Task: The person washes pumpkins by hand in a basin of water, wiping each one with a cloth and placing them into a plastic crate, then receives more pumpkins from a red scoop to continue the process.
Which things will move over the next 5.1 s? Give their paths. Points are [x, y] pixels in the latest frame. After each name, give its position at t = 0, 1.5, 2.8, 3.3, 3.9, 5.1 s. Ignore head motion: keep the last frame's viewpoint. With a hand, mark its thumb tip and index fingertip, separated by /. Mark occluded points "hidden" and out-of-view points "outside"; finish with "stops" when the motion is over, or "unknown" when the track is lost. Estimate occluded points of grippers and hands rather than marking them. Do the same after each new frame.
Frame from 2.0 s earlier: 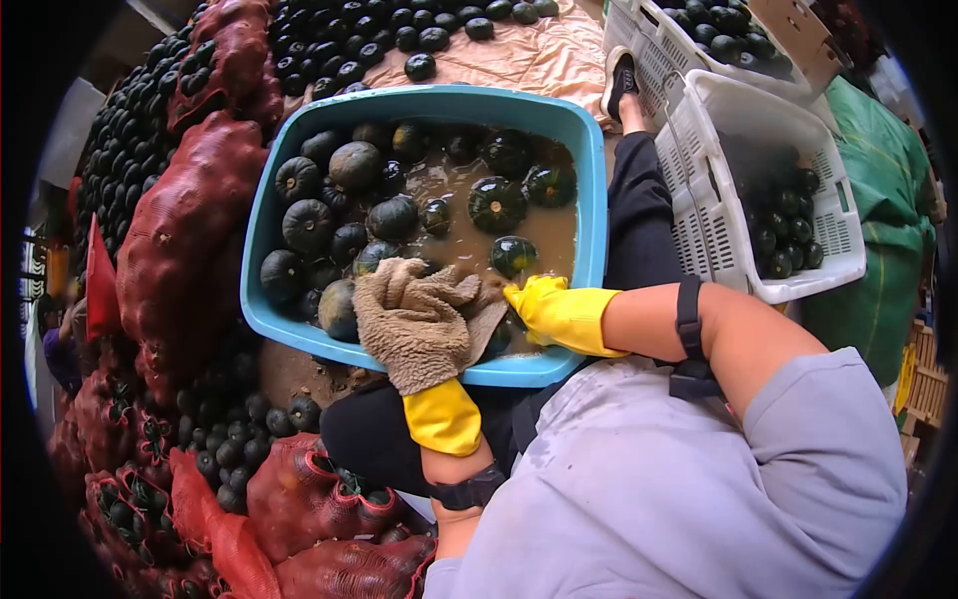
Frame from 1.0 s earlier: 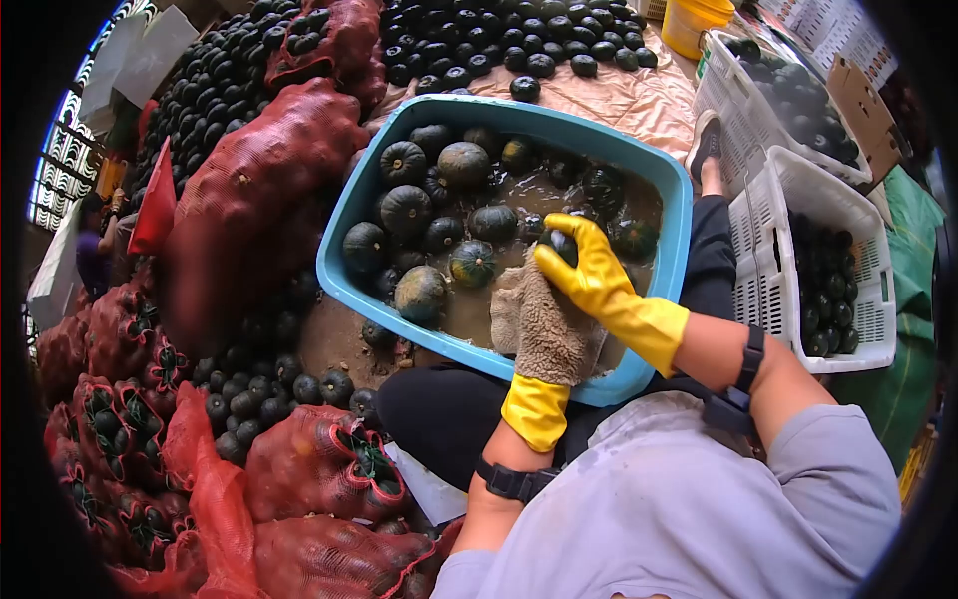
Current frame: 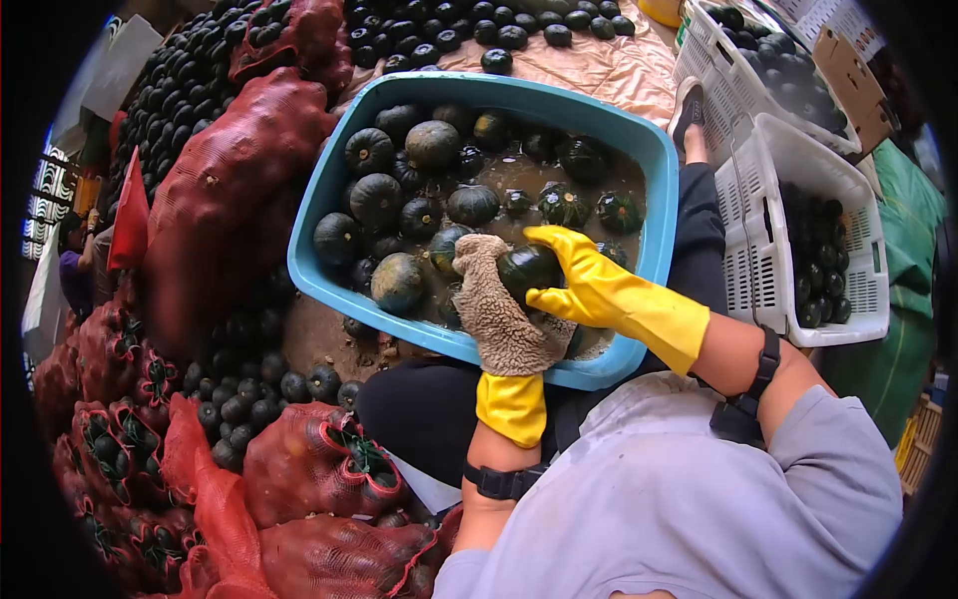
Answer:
beige terry cloth: [501, 311] [501, 308] [503, 303] [478, 308] [486, 311] [491, 311]
dark green pumpkin: [528, 274] [846, 167] hidden hidden hidden hidden
dark green pumpkin: hidden hidden [555, 209] [539, 293] [522, 263] [508, 120]
left hand: [573, 294]/[510, 238] [499, 255]/[498, 249] [550, 260]/[520, 227] [547, 283]/[508, 250] [549, 274]/[499, 236] [509, 272]/[503, 261]
right hand: [526, 305]/[516, 241] [824, 167]/[795, 134] [542, 238]/[551, 185] [535, 279]/[515, 240] [529, 292]/[517, 221] [538, 95]/[505, 117]

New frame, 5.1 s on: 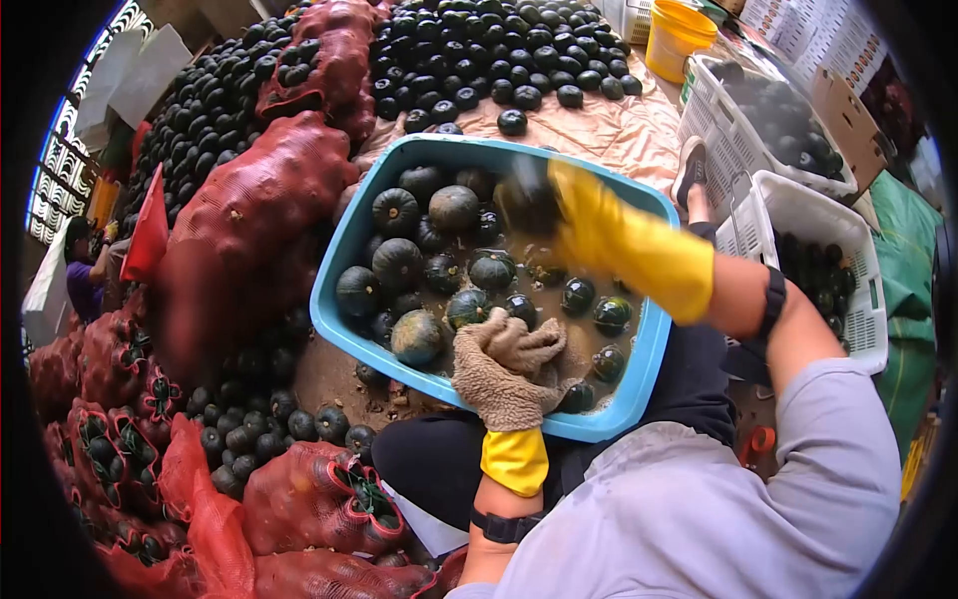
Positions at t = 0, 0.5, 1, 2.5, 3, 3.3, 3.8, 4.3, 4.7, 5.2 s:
beige terry cloth: [504, 368] [509, 356] [541, 347] [514, 364] [533, 351] [524, 360] [534, 360] [514, 360] [507, 366] [505, 357]
dark green pumpkin: hidden hidden [557, 275] [543, 340] [560, 306] [558, 319] [567, 312] [545, 329] [541, 339] [532, 325]
left hand: [523, 333]/[517, 323] [477, 316]/[485, 309] [573, 296]/[569, 274] [578, 353]/[536, 302] [578, 344]/[537, 288] [562, 340]/[527, 289] [578, 344]/[540, 298] [556, 334]/[523, 301] [561, 338]/[523, 307] [528, 317]/[516, 300]
right hand: [556, 175]/[525, 192] [532, 300]/[524, 274] [531, 304]/[541, 263] [546, 366]/[531, 309] [561, 298]/[559, 276] [554, 315]/[559, 284] [557, 317]/[564, 281] [536, 351]/[537, 298] [541, 366]/[533, 308] [528, 330]/[527, 293]

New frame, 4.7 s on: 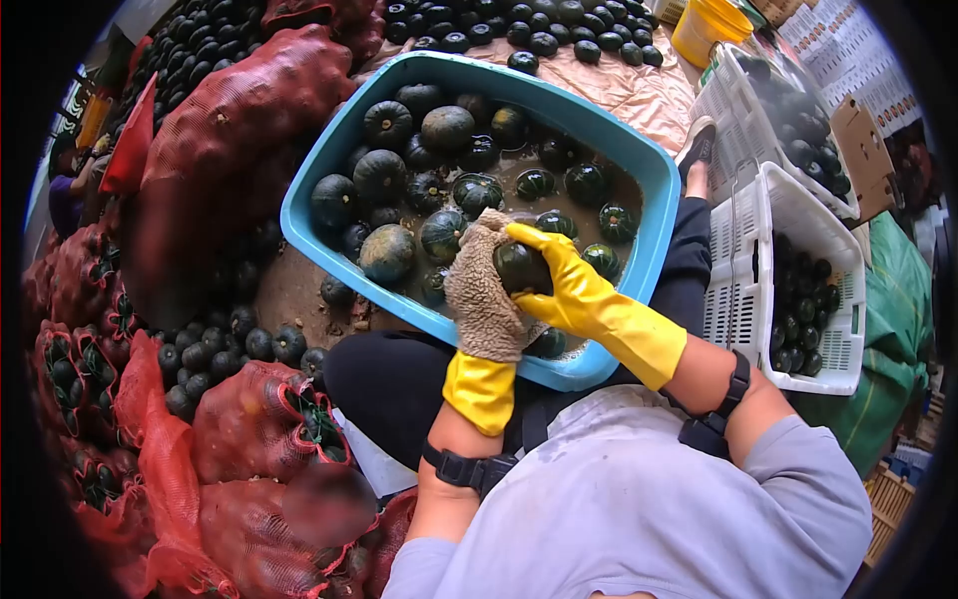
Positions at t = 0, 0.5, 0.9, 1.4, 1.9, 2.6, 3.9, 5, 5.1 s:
dark green pumpkin: [522, 267] [514, 252] [736, 203] hidden hidden hidden hidden hidden hidden
green pumpkin with an orange patch: [554, 228] [554, 228] [554, 228] [545, 233] [504, 255] [534, 266] [532, 264] [573, 277] [569, 273]
left hand: [544, 268]/[509, 227] [511, 243]/[501, 222] [454, 236]/[483, 239] [466, 231]/[472, 234] [510, 243]/[498, 225] [554, 270]/[510, 205] [552, 281]/[511, 229] [466, 234]/[487, 231] [479, 228]/[496, 226]
right hand: [517, 297]/[518, 233] [509, 256]/[513, 220] [776, 208]/[733, 178] [532, 258]/[537, 214] [500, 267]/[493, 210] [526, 257]/[518, 222] [528, 288]/[535, 227] [609, 235]/[547, 250] [602, 237]/[552, 248]

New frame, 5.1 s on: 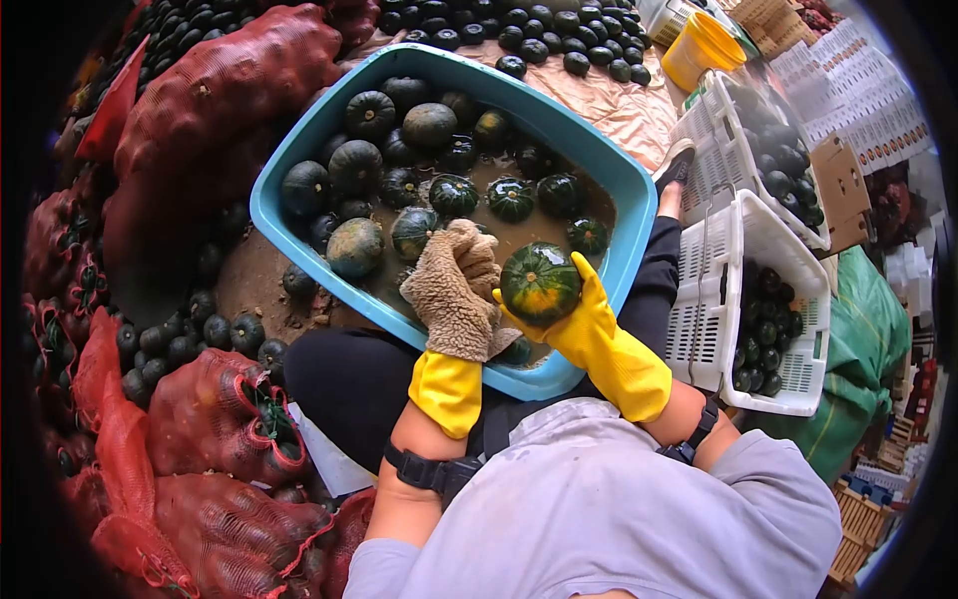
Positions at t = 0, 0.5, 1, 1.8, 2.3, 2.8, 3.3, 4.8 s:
beige terry cloth: [455, 291] [470, 293] [471, 288] [461, 275] [489, 296] [465, 300] [489, 297] [468, 282]
green pumpkin with an orange patch: [540, 283] [537, 317] outside hidden hidden hidden hidden hidden
dark green pumpkin: [560, 193] [560, 193] [556, 184] [506, 272] [536, 227] [516, 292] [519, 261] hidden
left hand: [455, 230]/[472, 229] [514, 263]/[500, 250] [459, 228]/[481, 219] [508, 237]/[501, 225] [553, 295]/[525, 224] [542, 321]/[532, 254] [557, 301]/[532, 235] [463, 220]/[477, 220]
right hand: [577, 250]/[525, 256] [546, 280]/[523, 287] [536, 202]/[548, 182] [498, 293]/[506, 222] [496, 264]/[523, 208] [499, 286]/[492, 245] [510, 270]/[514, 227] [537, 285]/[543, 264]

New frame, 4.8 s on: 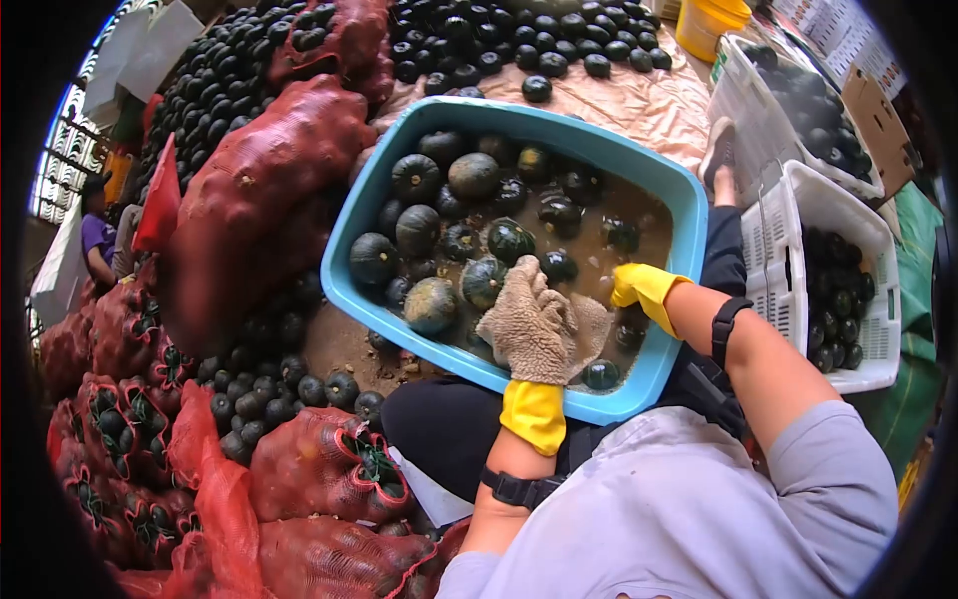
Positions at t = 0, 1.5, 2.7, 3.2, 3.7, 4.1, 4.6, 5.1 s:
beige terry cloth: [537, 325] [537, 347] [538, 351] [537, 338] [537, 338] [547, 326] [630, 343] [542, 340]
dark green pumpkin: hidden hidden hidden hidden hidden [583, 299] [622, 259] [575, 306]
left hand: [521, 268]/[535, 265] [600, 318]/[549, 273] [607, 337]/[572, 287] [499, 288]/[532, 279] [509, 289]/[526, 282] [605, 295]/[590, 281] [635, 273]/[648, 263] [566, 283]/[565, 273]
right hand: [608, 306]/[612, 283] [555, 299]/[554, 255] [554, 333]/[554, 277] [829, 223]/[810, 198] [577, 281]/[582, 258] [564, 311]/[579, 256] [581, 289]/[592, 239] [584, 287]/[560, 265]

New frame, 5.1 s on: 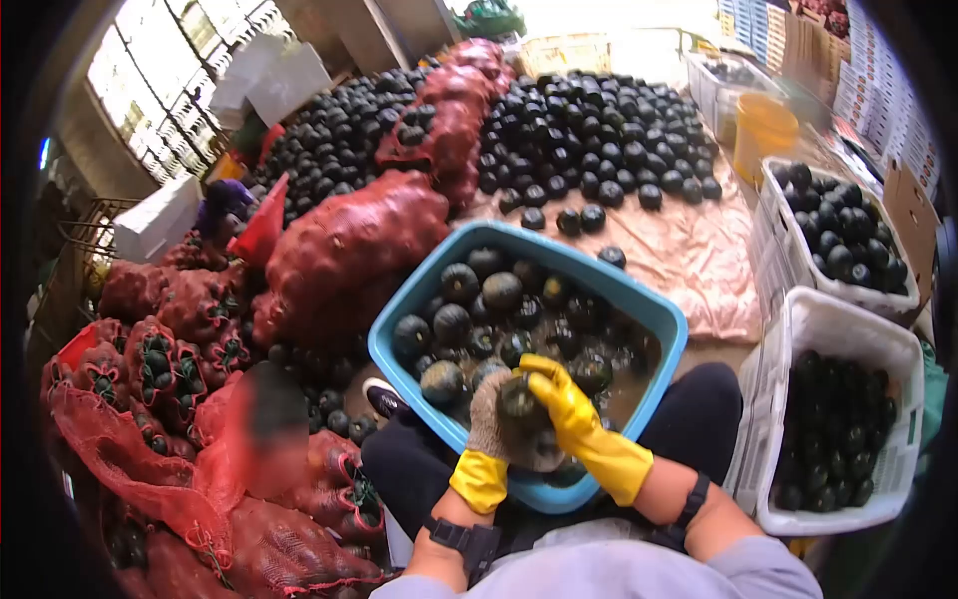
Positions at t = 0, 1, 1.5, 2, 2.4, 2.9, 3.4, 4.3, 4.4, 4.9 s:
beige terry cloth: [493, 419] [471, 428] [487, 424] [467, 426] [504, 427] [500, 423] [496, 418] [483, 423] [480, 425] [489, 421]
dark green pumpkin: [524, 401] [510, 425] [528, 419] [556, 212] hidden hidden hidden hidden hidden hidden
dark green pumpkin: hidden hidden hidden hidden hidden [537, 376] [524, 391] [512, 416] [509, 411] [677, 342]
left hand: [519, 382]/[527, 376] [529, 436]/[499, 390] [536, 428]/[516, 389] [519, 439]/[494, 393] [517, 388]/[530, 386] [535, 389]/[525, 376] [531, 406]/[511, 369] [534, 420]/[519, 388] [534, 418]/[520, 387] [484, 380]/[502, 379]
right hand: [528, 387]/[523, 369] [506, 439]/[511, 385] [537, 403]/[533, 390] [581, 285]/[569, 268] [581, 401]/[594, 365] [520, 379]/[536, 359] [512, 400]/[511, 378] [509, 433]/[513, 386] [504, 420]/[513, 382] [693, 345]/[698, 323]

